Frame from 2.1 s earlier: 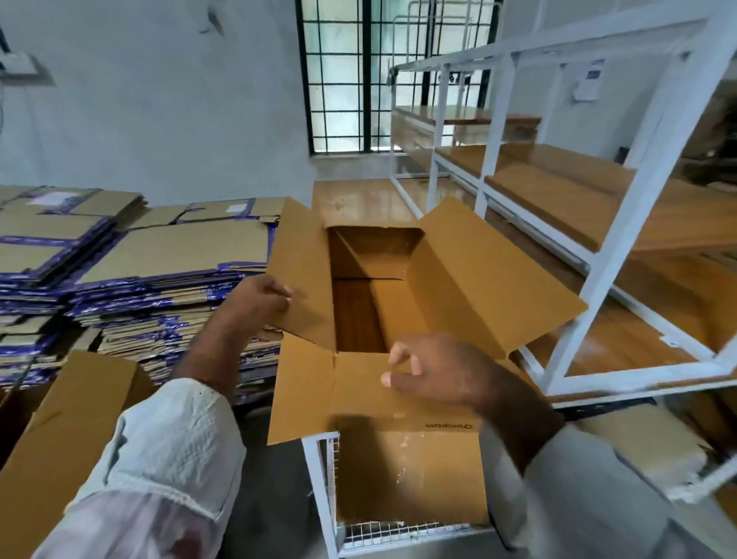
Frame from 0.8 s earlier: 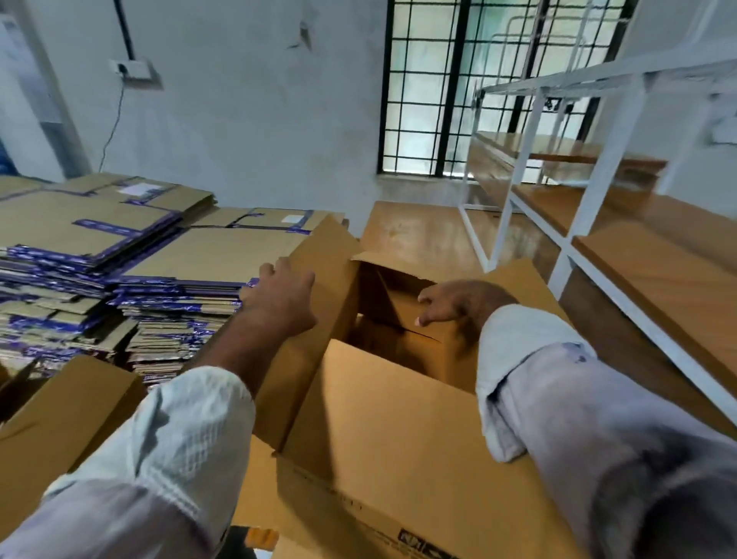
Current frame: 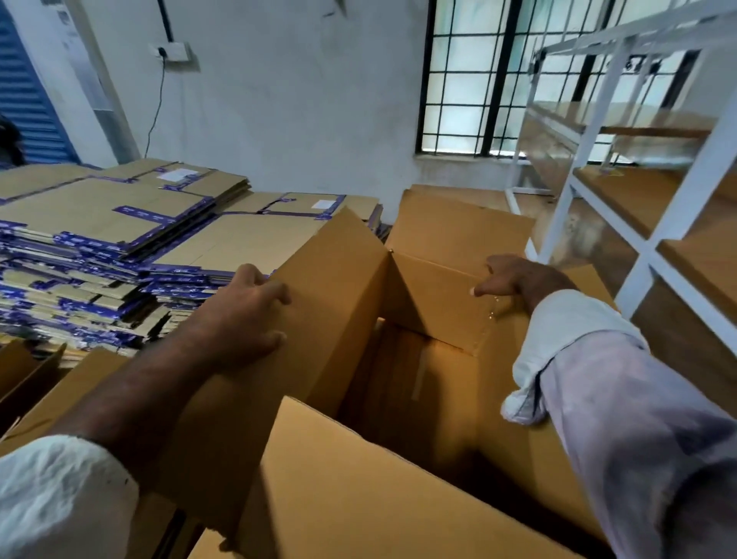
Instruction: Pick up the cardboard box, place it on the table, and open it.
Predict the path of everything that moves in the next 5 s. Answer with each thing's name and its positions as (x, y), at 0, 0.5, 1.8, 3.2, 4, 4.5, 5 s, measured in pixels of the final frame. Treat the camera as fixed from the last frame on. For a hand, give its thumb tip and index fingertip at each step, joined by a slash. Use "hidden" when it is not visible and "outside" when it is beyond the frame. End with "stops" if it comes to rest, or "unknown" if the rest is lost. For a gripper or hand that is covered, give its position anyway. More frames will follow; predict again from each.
brown Crompton cardboard box: (391, 398) (408, 447) (257, 529) (290, 484) (305, 503) (315, 487) (305, 365)
left hand: (286, 338)/(290, 297) (255, 337)/(257, 286) (252, 321)/(276, 361) outside outside (177, 546)/(176, 520) (186, 383)/(171, 371)
right hand: (471, 291)/(489, 262) (571, 358)/(603, 343) outside/(240, 558) outside outside outside (380, 435)/(391, 421)

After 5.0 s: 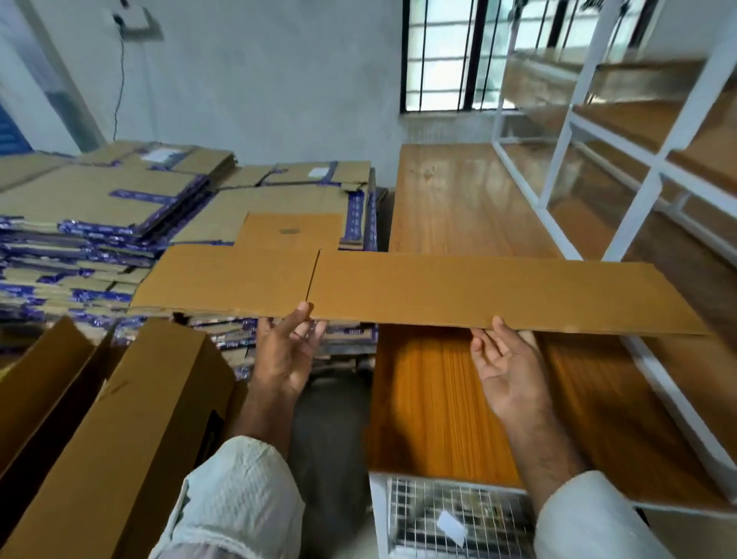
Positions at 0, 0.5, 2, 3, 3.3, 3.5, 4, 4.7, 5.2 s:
brown Crompton cardboard box: (403, 286) (377, 212) (416, 195) (412, 180) stops
left hand: (310, 310)/(276, 312) (277, 215)/(276, 212) (373, 201)/(376, 204) (376, 182)/(374, 182) (360, 182)/(360, 184) (348, 201)/(350, 202) (361, 256)/(362, 242) (249, 354)/(245, 333) outside
right hand: (490, 322)/(496, 310) (417, 211)/(420, 208) (446, 205)/(452, 209) (407, 188)/(416, 190) (377, 188)/(392, 183) (367, 206)/(386, 196) (378, 262)/(407, 241) (257, 372)/(285, 331) outside/(36, 424)

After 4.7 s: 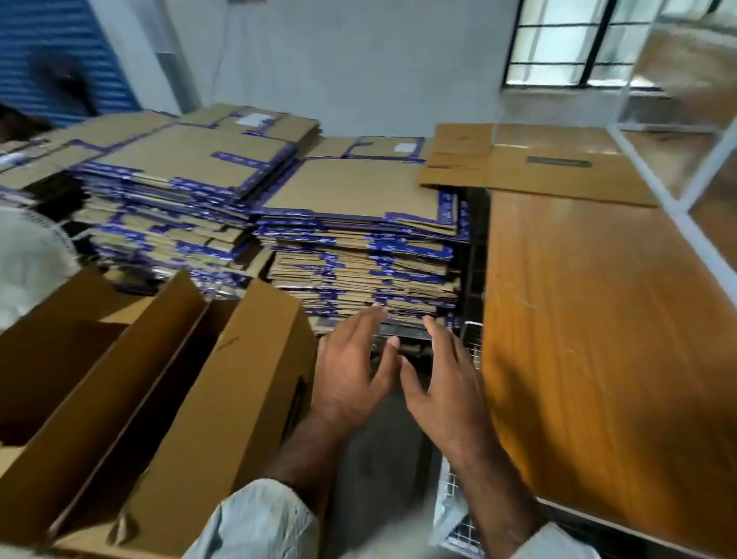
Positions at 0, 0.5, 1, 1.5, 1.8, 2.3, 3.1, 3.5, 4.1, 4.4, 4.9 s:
brown Crompton cardboard box with torn flap corner: (207, 421) (207, 421) (179, 416) (205, 415) (207, 417) (202, 420) (296, 342) (577, 354) (677, 374) (676, 352) (685, 349)
left hand: (394, 337)/(384, 313) (125, 420)/(122, 391) (67, 536)/(68, 502) (110, 541)/(118, 488) (130, 546)/(129, 490) (112, 536)/(126, 493) (130, 543)/(125, 493) (448, 533)/(456, 484) (696, 440)/(678, 395) (692, 420)/(674, 381) (705, 456)/(687, 394)
right hand: (401, 357)/(425, 317) (156, 433)/(200, 368) (132, 545)/(197, 489) (195, 548)/(236, 487) outside/(226, 493) (185, 537)/(226, 493) outside/(304, 523) outside outside outside outside

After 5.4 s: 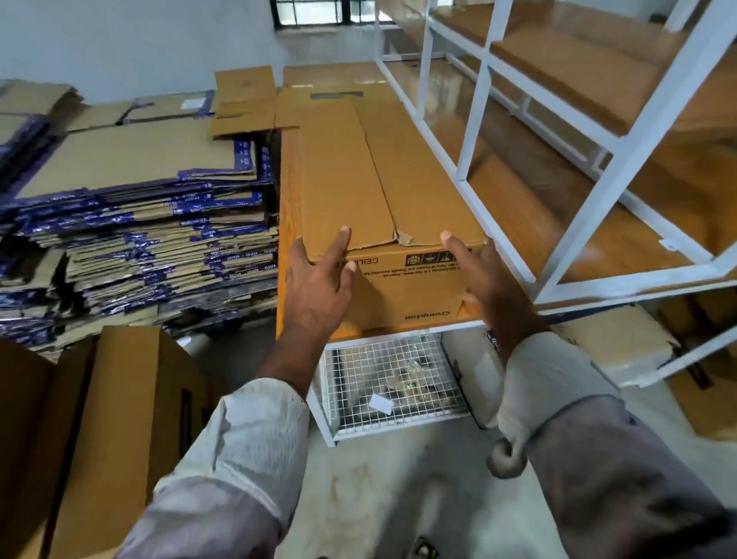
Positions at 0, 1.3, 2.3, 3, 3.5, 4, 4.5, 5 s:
brown Crompton cardboard box with torn flap corner: (383, 207) (399, 192) (372, 211) (394, 206) (384, 205) (372, 198) (365, 200) (362, 202)
left hand: (353, 263)/(346, 229) (320, 279)/(329, 281) (353, 327)/(395, 331) (308, 224)/(305, 214) (372, 222)/(368, 206) (406, 242)/(362, 198) (408, 251)/(353, 191) (395, 267)/(401, 234)
right hand: (444, 227)/(457, 235) (398, 235)/(427, 178) (386, 268)/(376, 235) (391, 270)/(389, 235) (388, 221)/(389, 211) (374, 206)/(379, 208) (381, 212)/(377, 217) (423, 289)/(422, 292)

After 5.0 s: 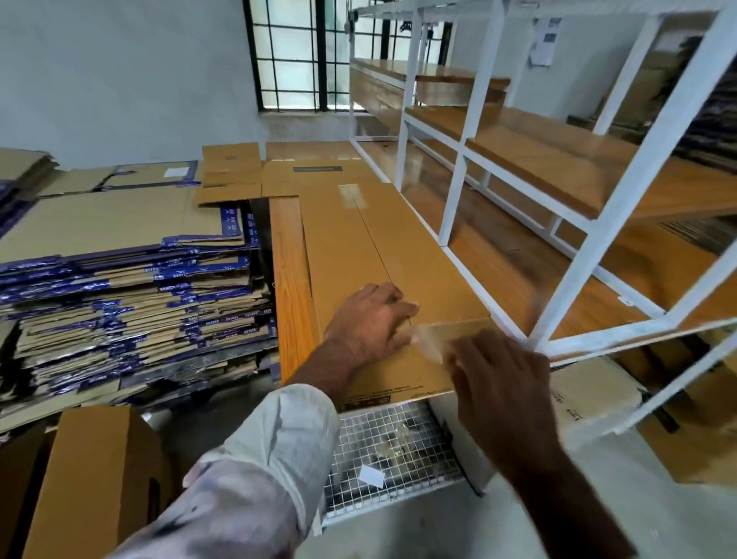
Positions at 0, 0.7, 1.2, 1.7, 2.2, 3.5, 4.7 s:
brown Crompton cardboard box with torn flap corner: (386, 277) (377, 281) (389, 272) (392, 277) (362, 285) (301, 288) (374, 268)
left hand: (415, 335)/(415, 302) (413, 337)/(414, 302) (428, 381)/(409, 311) (366, 259)/(330, 248) (349, 245)/(299, 254) (359, 307)/(291, 284) (372, 271)/(360, 272)
right hand: (461, 358)/(457, 360) (458, 422)/(455, 414) (442, 294)/(446, 288) (425, 255)/(428, 241) (373, 310)/(380, 286) (283, 240)/(291, 225) (410, 264)/(405, 259)

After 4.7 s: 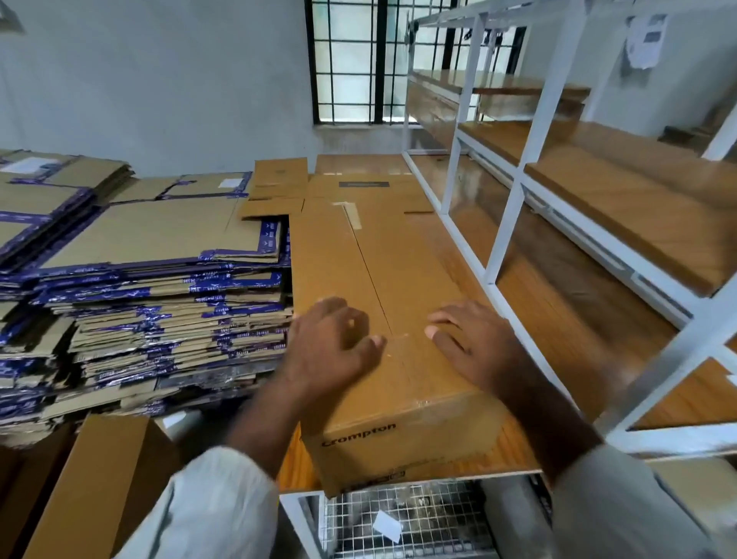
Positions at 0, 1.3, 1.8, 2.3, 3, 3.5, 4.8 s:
brown Crompton cardboard box with torn flap corner: (386, 328) (369, 296) (355, 305) (359, 306) (365, 299) (395, 290) (374, 300)
left hand: (381, 335)/(368, 331) (381, 344)/(356, 305) (387, 356)/(381, 309) (367, 366)/(383, 320) (368, 371)/(366, 290) (363, 359)/(373, 309) (233, 343)/(215, 338)
right hand: (430, 329)/(428, 318) (374, 304)/(370, 309) (402, 341)/(401, 343) (388, 468)/(390, 448) (381, 346)/(418, 303) (486, 304)/(473, 332) (468, 324)/(478, 333)

